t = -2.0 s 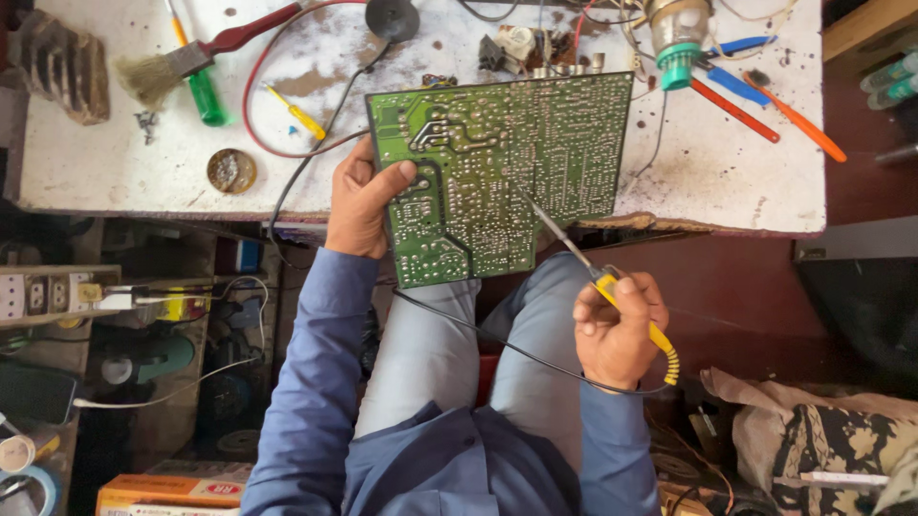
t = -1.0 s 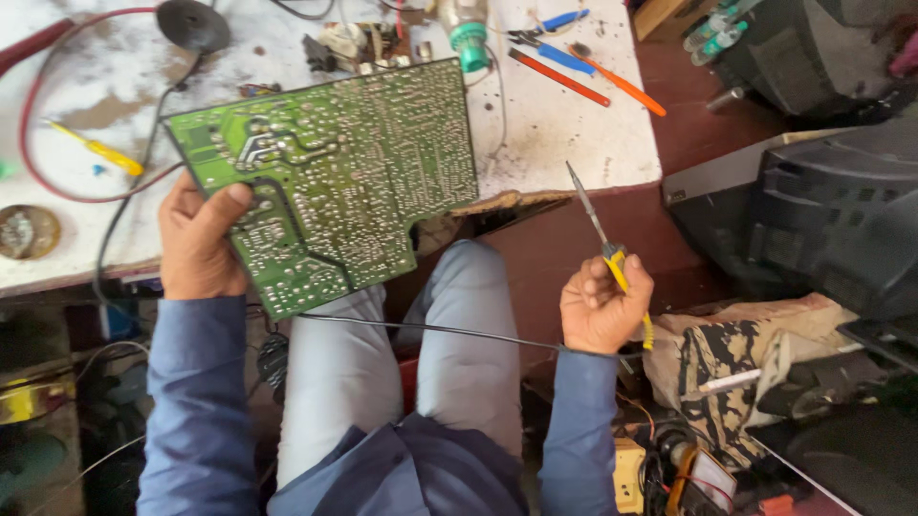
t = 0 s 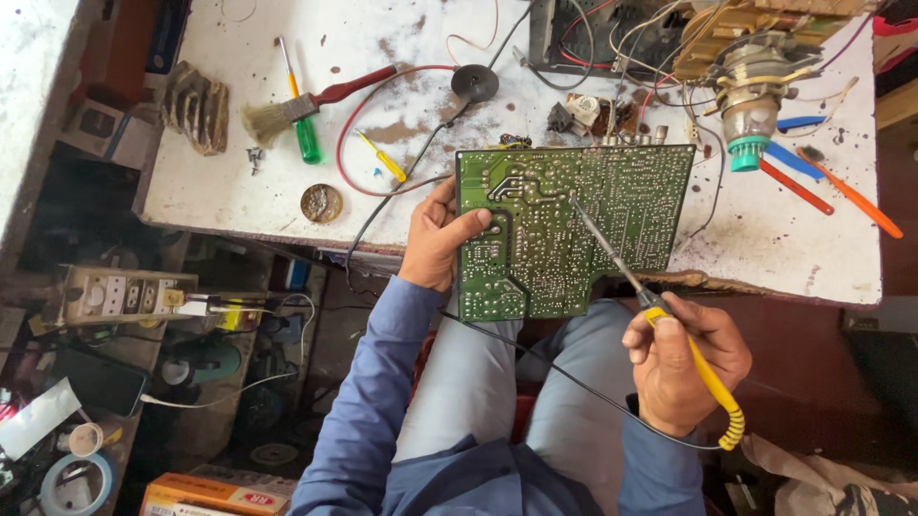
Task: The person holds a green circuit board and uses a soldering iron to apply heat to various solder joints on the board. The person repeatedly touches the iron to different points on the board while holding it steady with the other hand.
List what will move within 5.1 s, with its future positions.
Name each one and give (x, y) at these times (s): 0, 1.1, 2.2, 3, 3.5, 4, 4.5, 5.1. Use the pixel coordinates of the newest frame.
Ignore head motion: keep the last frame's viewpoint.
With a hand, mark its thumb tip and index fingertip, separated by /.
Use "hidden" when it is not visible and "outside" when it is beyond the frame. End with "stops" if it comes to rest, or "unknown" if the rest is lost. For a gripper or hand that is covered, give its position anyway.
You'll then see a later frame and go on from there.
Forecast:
green circuit board: (565, 224) (562, 225) (556, 228) (559, 225) (554, 228) (549, 226) (546, 225) (559, 216)
yellow soldering iron: (656, 314) (670, 310) (665, 311) (667, 313) (660, 334) (694, 341) (691, 338) (669, 332)
right hand: (668, 318)/(668, 308) (690, 315)/(688, 307) (682, 317)/(682, 305) (685, 322)/(685, 310) (679, 341)/(678, 330) (711, 348)/(708, 340) (709, 346)/(709, 336) (688, 337)/(684, 333)

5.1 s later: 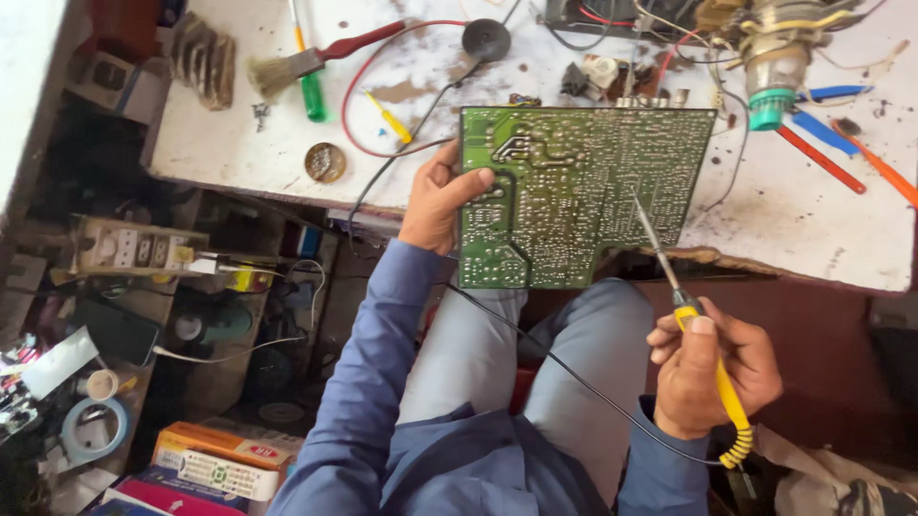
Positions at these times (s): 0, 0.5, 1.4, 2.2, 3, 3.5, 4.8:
green circuit board: (577, 189) (582, 192) (579, 190) (544, 194) (528, 184) (534, 183) (575, 193)
yellow soldering iron: (686, 314) (637, 308) (618, 307) (724, 343) (835, 331) (834, 324) (620, 247)
left hand: (487, 177)/(490, 139) (475, 160)/(494, 135) (459, 147)/(491, 141) (442, 142)/(476, 128) (449, 154)/(470, 138) (456, 153)/(476, 135) (495, 180)/(494, 135)
right hand: (705, 319)/(701, 315) (655, 313)/(656, 300) (637, 314)/(637, 301) (751, 353)/(742, 347) (848, 332)/(846, 330) (849, 326)/(846, 324) (645, 243)/(632, 254)

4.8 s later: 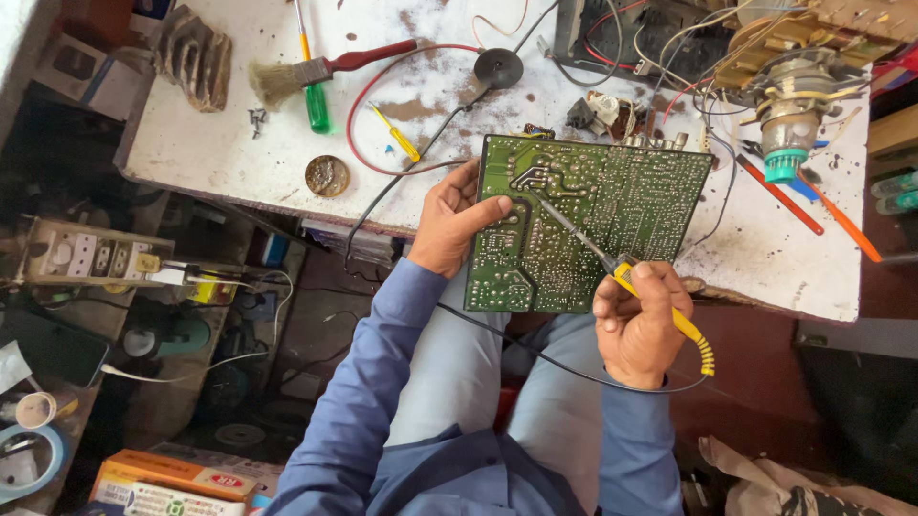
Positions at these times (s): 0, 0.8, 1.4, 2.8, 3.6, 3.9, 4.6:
yellow soldering iron: (622, 272) (594, 294) (598, 291) (589, 295) (593, 291) (592, 293) (604, 303)
right hand: (648, 270)/(634, 279) (616, 294)/(605, 297) (620, 294)/(609, 293) (611, 296)/(597, 299) (616, 293)/(604, 296) (615, 293)/(599, 298) (630, 306)/(615, 312)

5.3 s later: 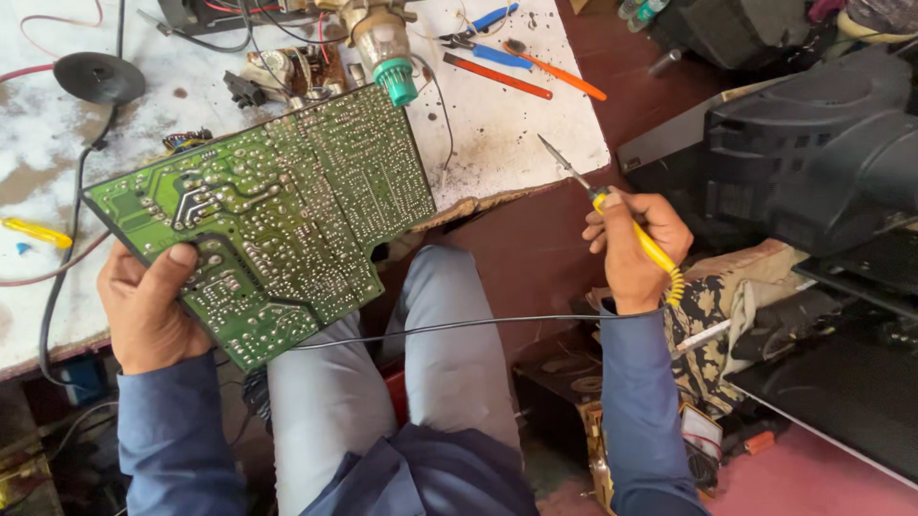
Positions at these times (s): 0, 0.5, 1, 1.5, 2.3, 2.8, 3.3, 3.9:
green circuit board: (278, 221) (278, 223) (279, 224) (275, 224) (314, 215) stops
yellow soldering iron: (602, 201) (594, 202) (581, 201) (593, 202) (480, 242) (369, 227) stops
left hand: (184, 249)/(175, 224) (185, 249)/(178, 222) (185, 251)/(180, 221) (181, 250)/(175, 222) (214, 248)/(193, 195) (218, 243)/(192, 190) stops
right hand: (614, 195)/(609, 198) (604, 197)/(601, 202) (590, 196)/(589, 199) (603, 196)/(601, 203) (501, 236)/(491, 245) (387, 213)/(383, 226) (379, 209)/(375, 222) (380, 213)/(376, 221)

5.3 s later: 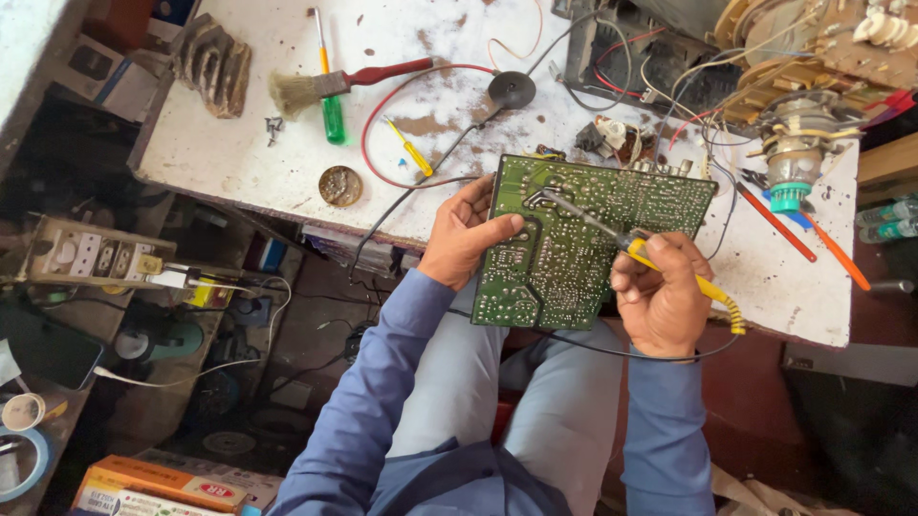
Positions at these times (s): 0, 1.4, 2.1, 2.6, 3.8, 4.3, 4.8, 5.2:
green circuit board: (585, 239) (548, 227) (547, 225) (543, 222) stops
yellow soldering iron: (638, 248) (794, 360) (791, 360) (826, 383) (851, 372) (854, 410) (828, 409) (856, 387)
left hand: (514, 223)/(511, 175) (491, 214)/(493, 193) (490, 212)/(492, 189) (484, 212)/(487, 194) (485, 213)/(488, 194) (489, 211)/(492, 190) (486, 210)/(490, 189) (482, 207)/(487, 186)
right hand: (660, 240)/(647, 246) (809, 364)/(806, 361) (805, 363)/(800, 361) (846, 389)/(837, 386) (867, 375)/(857, 379) (876, 419)/(861, 420) (850, 416)/(835, 419) (877, 393)/(862, 395)

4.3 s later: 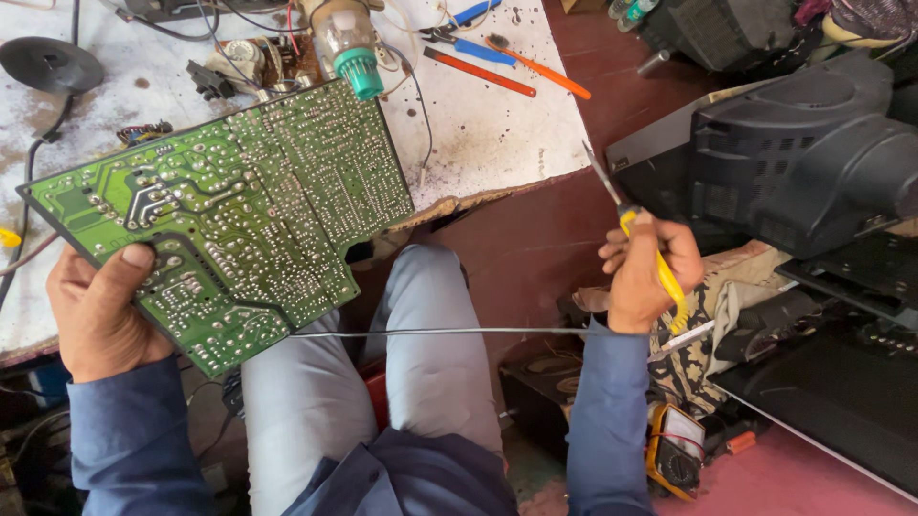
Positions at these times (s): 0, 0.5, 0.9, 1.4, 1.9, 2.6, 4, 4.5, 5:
green circuit board: (238, 218) (238, 213) (234, 218) (235, 221) (254, 226) (250, 228) (281, 221) stops
yellow soldering iron: (628, 218) (611, 229) (622, 196) (614, 182) (599, 201) (575, 226) (349, 199) stops
left hand: (142, 253)/(135, 224) (140, 253)/(132, 224) (132, 253)/(129, 222) (134, 256)/(129, 219) (148, 259)/(139, 222) (152, 259)/(136, 213) (192, 254)/(164, 196) stops
right hand: (644, 217)/(637, 223) (627, 225)/(620, 235) (637, 192)/(630, 200) (627, 178)/(621, 186) (616, 198)/(610, 203) (594, 221)/(588, 226) (364, 180)/(367, 194) stops

